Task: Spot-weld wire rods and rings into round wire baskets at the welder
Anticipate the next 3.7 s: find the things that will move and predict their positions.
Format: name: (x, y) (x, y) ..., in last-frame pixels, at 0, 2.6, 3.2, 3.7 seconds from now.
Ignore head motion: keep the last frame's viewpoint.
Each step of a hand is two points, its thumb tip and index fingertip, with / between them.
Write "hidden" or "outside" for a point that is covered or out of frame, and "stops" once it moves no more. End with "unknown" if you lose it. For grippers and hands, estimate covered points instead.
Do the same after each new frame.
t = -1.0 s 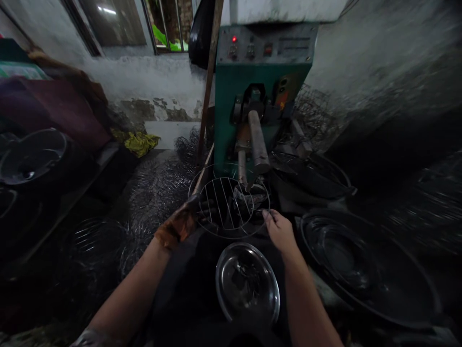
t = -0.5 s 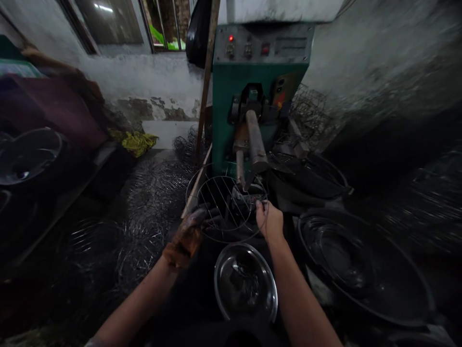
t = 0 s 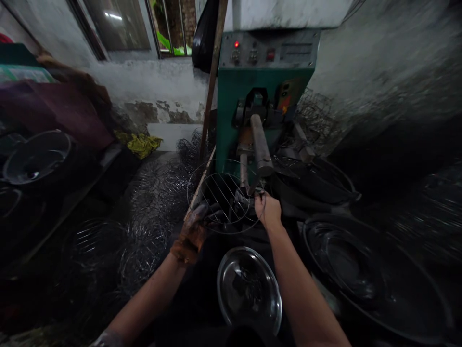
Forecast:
round wire basket with parallel rods: (224, 197) (237, 208) (230, 188) (230, 184)
left hand: (205, 206)/(208, 199) (219, 228)/(216, 214) (220, 205)/(217, 197) (219, 200)/(216, 197)
right hand: (256, 194)/(255, 196) (260, 222)/(257, 229) (257, 199)/(256, 204) (256, 194)/(256, 198)

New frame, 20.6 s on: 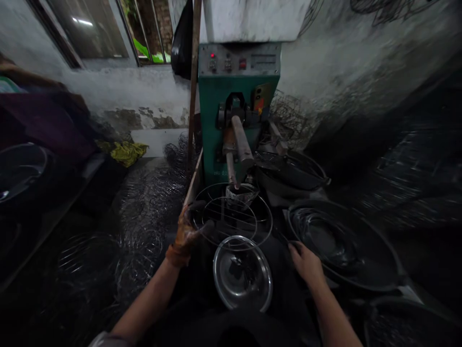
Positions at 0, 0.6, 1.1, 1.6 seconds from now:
round wire basket with parallel rods: (231, 216) (250, 228) (243, 224) (243, 221)
thin wire ring: hidden (282, 211) (246, 216) (244, 214)
left hand: (210, 224)/(203, 206) (226, 216)/(221, 211) (226, 216)/(222, 213) unknown
right hand: (290, 246)/(287, 246) (304, 231)/(300, 228) (266, 221)/(260, 221) (263, 216)/(256, 217)

